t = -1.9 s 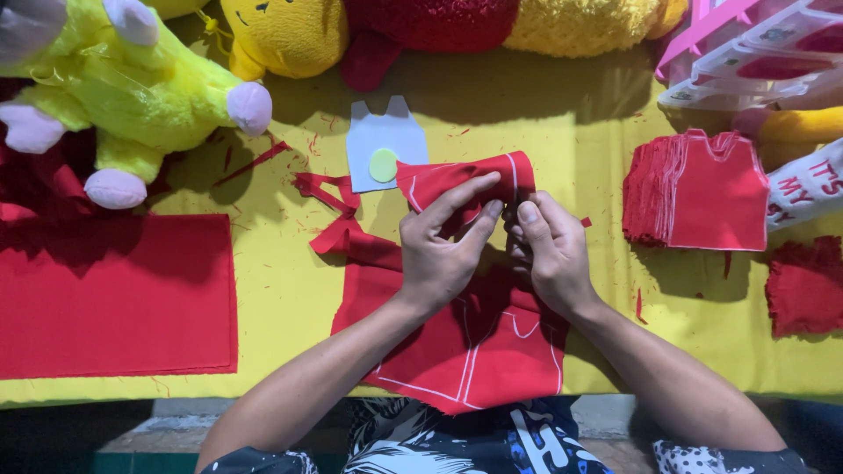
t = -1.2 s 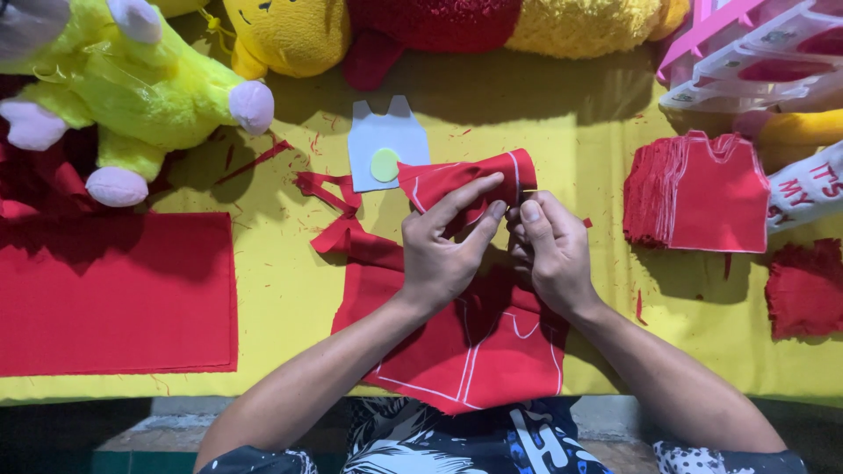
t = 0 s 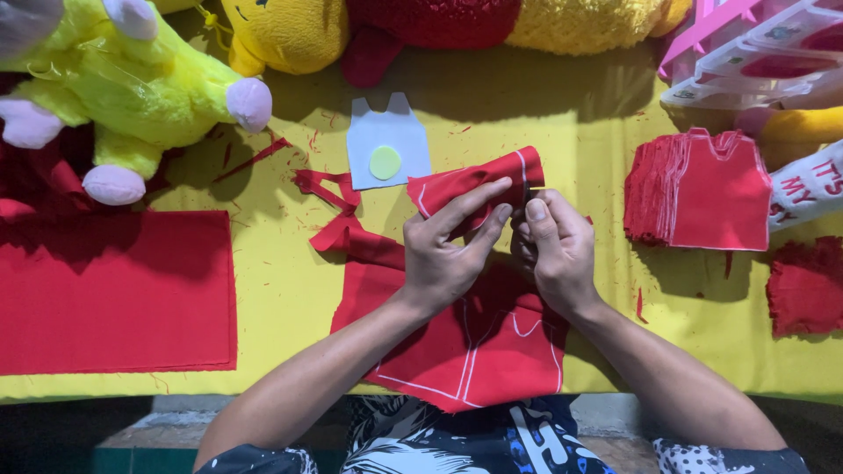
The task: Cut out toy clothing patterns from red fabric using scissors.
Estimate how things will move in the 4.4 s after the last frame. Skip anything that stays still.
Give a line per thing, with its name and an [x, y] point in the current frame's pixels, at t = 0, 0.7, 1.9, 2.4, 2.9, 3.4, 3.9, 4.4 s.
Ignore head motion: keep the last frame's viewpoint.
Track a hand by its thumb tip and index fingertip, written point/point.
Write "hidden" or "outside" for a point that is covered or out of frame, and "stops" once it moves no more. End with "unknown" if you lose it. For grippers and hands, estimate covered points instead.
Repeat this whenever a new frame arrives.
right hand: [535, 203]/[515, 219] [539, 201]/[523, 227] [537, 202]/[520, 223] [537, 199]/[523, 227] [543, 199]/[528, 230] [545, 197]/[530, 225] stops

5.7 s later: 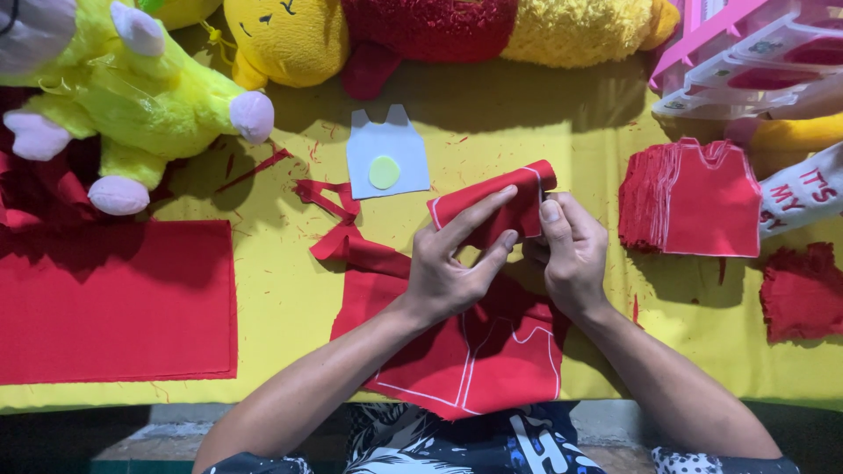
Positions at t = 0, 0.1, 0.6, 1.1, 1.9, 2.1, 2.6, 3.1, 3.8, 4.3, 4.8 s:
small red fabric piece with one white vest outline: [495, 203] [495, 202] [496, 204] [499, 206] [484, 196] [492, 205] [481, 216] [466, 207] [464, 201] [460, 200] [459, 195]
small black thread snip scissors: [543, 205] [542, 205] [545, 204] [548, 202] [539, 207] [550, 215] [538, 230] [527, 221] [523, 220] stops
left hand: [513, 234]/[511, 195] [515, 233]/[514, 194] [514, 236]/[517, 196] [515, 240]/[520, 199] [497, 229]/[501, 185] [501, 235]/[510, 175] [495, 214]/[490, 186] [490, 208]/[493, 180] [482, 219]/[496, 208] [489, 211]/[492, 186] [492, 212]/[490, 183]
right hand: [551, 203]/[536, 229] [551, 204]/[534, 230] [553, 202]/[536, 229] [557, 200]/[539, 224] [549, 207]/[524, 211] [520, 217]/[524, 220] [504, 247]/[515, 245] [527, 229]/[510, 239] [531, 226]/[510, 214] [520, 228]/[503, 214] [519, 221]/[500, 212]

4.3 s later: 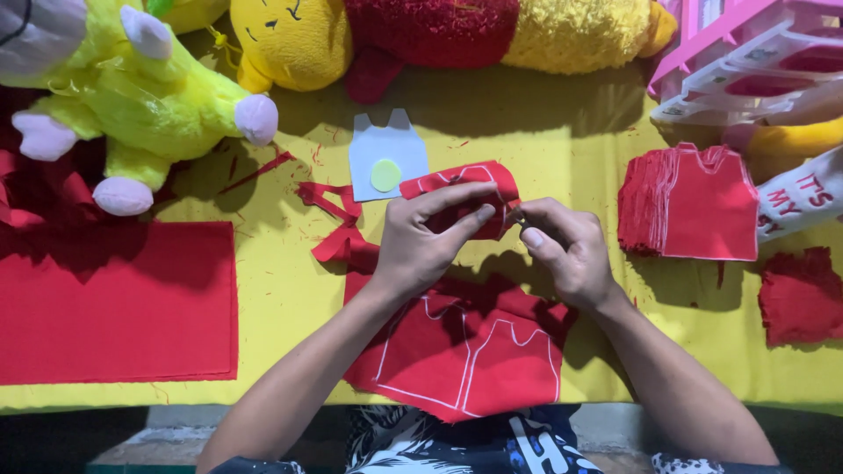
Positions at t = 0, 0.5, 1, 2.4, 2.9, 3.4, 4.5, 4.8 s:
small red fabric piece with one white vest outline: [464, 198] [463, 192] [466, 198] [469, 203] [470, 208] [473, 207] stops
left hand: [492, 209]/[496, 184] [496, 210]/[494, 180] [498, 214]/[501, 184] [500, 218]/[502, 188] [505, 219]/[505, 190] [508, 219]/[507, 185] [508, 216]/[509, 189] [507, 212]/[509, 192]

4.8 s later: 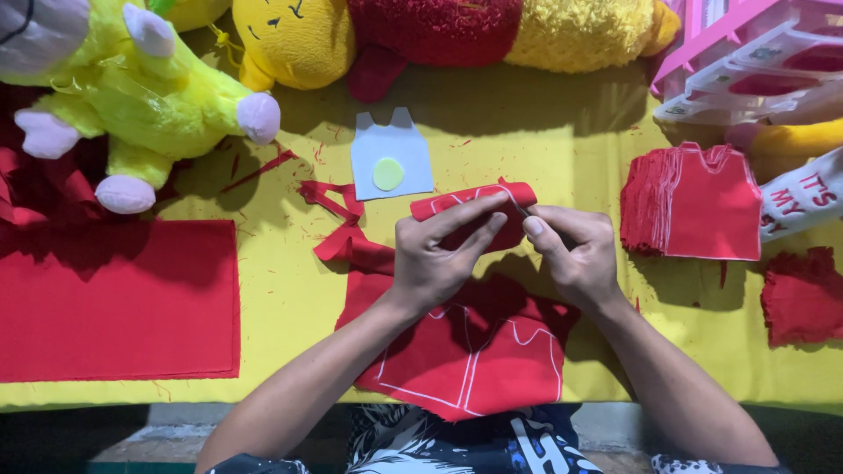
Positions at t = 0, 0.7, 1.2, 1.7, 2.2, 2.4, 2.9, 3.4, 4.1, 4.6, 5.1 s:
small red fabric piece with one white vest outline: [478, 213] [481, 212] [483, 211] [485, 211] [487, 213] [486, 212] [488, 218] [491, 221] [494, 226] stops
left hand: [507, 216]/[510, 197] [508, 221]/[506, 193] [510, 223]/[507, 196] [511, 227]/[507, 198] [513, 227]/[509, 194] [512, 226]/[508, 194] [512, 232]/[507, 199] [511, 235]/[506, 202] [519, 238]/[515, 204] stops
right hand: [530, 218]/[513, 214] [534, 220]/[519, 215] [534, 219]/[520, 221] [533, 218]/[521, 222] [533, 217]/[520, 227] [532, 218]/[520, 229] [536, 217]/[522, 229] [538, 216]/[524, 228] [539, 217]/[526, 229] [539, 217]/[533, 241] [544, 220]/[533, 239]

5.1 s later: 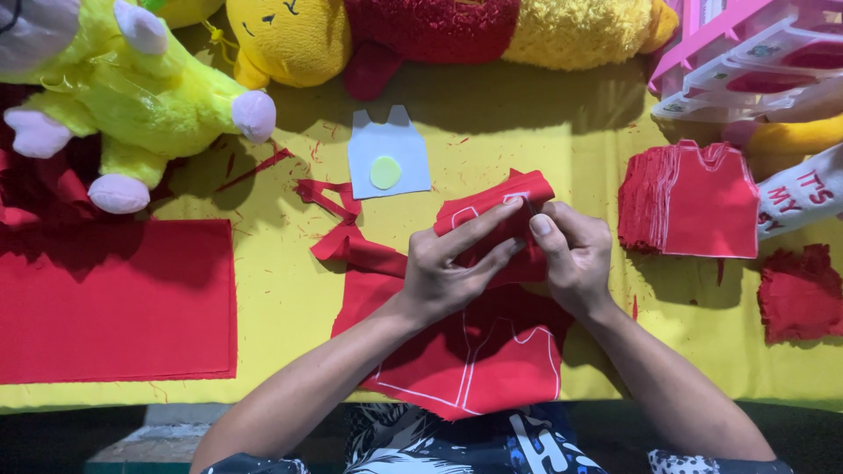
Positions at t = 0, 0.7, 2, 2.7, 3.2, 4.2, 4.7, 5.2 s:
small black thread snip scissors: [535, 215] [538, 214] [539, 213] [534, 223] [550, 224] stops
left hand: [518, 241]/[520, 207] [518, 244]/[522, 209] [520, 244]/[526, 212] [506, 227]/[507, 192] [511, 232]/[513, 195] [512, 238]/[518, 208] stops
right hand: [544, 217]/[533, 237] [545, 217]/[534, 239] [546, 215]/[533, 236] [532, 225]/[523, 234] [544, 224]/[544, 244] [539, 228]/[541, 250] stops

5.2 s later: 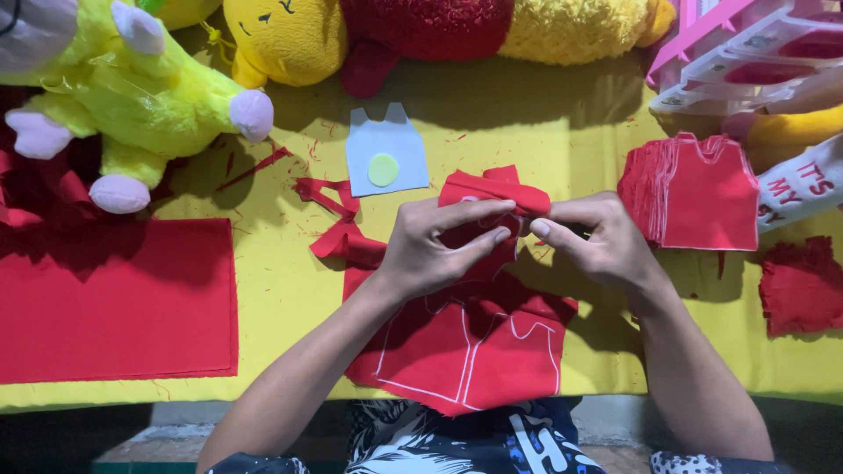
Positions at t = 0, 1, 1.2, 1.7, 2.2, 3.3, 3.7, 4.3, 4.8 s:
small black thread snip scissors: [547, 221] [546, 221] [547, 221] [547, 221] [548, 222] [560, 227] [555, 230] [550, 239] [549, 239]
left hand: [506, 230]/[512, 205] [505, 233]/[511, 211] [505, 233]/[513, 210] [506, 231]/[514, 208] [507, 234]/[514, 210] [501, 228]/[504, 209] [504, 241]/[511, 216] [504, 253]/[515, 228] [503, 256]/[517, 231]
right hand: [531, 224]/[540, 247] [531, 224]/[518, 226] [530, 223]/[514, 219] [530, 223]/[516, 219] [526, 225]/[514, 224] [548, 238]/[536, 218] [541, 243]/[529, 222] [538, 242]/[525, 236] [538, 246]/[525, 242]

